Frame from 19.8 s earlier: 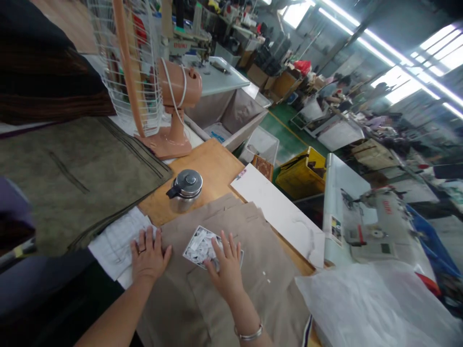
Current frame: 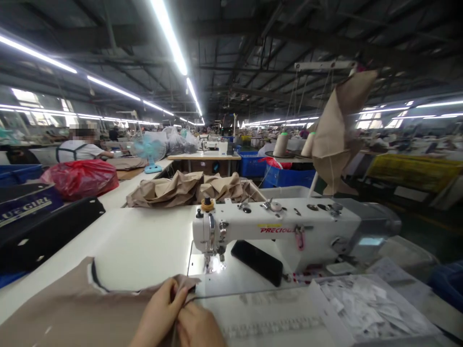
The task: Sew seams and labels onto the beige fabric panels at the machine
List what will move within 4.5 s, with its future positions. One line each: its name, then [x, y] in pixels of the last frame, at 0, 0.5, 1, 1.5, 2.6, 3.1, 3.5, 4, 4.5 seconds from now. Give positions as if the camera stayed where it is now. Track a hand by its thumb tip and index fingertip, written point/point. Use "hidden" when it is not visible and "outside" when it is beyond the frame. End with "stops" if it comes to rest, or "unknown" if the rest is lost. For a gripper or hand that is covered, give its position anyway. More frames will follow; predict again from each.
beige fabric panel with black and white trim: [98, 318] [114, 303] outside outside [114, 340] [112, 336] [113, 334] [112, 334] [118, 332]
left hand: [186, 288]/[179, 299] [144, 277]/[143, 277] [137, 295]/[150, 270] [170, 281]/[164, 289] [193, 285]/[195, 285] [191, 280]/[185, 285] [192, 280]/[185, 285] [192, 277]/[186, 284] [194, 263]/[193, 267]
right hand: [182, 328]/[172, 320] [197, 298]/[186, 287] [193, 288]/[184, 282] [193, 338]/[196, 304] unknown

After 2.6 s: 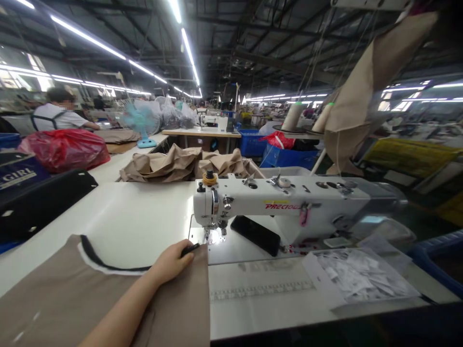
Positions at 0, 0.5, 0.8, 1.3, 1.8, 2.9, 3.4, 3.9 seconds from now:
beige fabric panel with black and white trim: [116, 304] [112, 302] [113, 300] [112, 301] [120, 296] [135, 264] [139, 257] [129, 285]
left hand: [192, 255]/[194, 255] [192, 252]/[185, 256] [192, 252]/[185, 256] [193, 250]/[186, 256] [193, 236]/[192, 239] unknown

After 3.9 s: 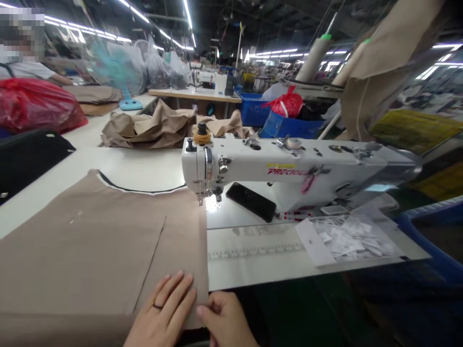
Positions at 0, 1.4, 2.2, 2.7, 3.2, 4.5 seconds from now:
beige fabric panel with black and white trim: [112, 251] [115, 225] [124, 200] [129, 185] [127, 186] [109, 247]
left hand: [187, 318]/[197, 297] [192, 279]/[199, 281] [193, 229]/[199, 234] [196, 208]/[201, 211] [193, 210]/[198, 211] [193, 227]/[188, 231]
right hand: [191, 303]/[197, 323] [213, 219]/[201, 215] [213, 219]/[200, 218] [213, 216]/[202, 208] [213, 216]/[204, 207] [192, 250]/[193, 244]

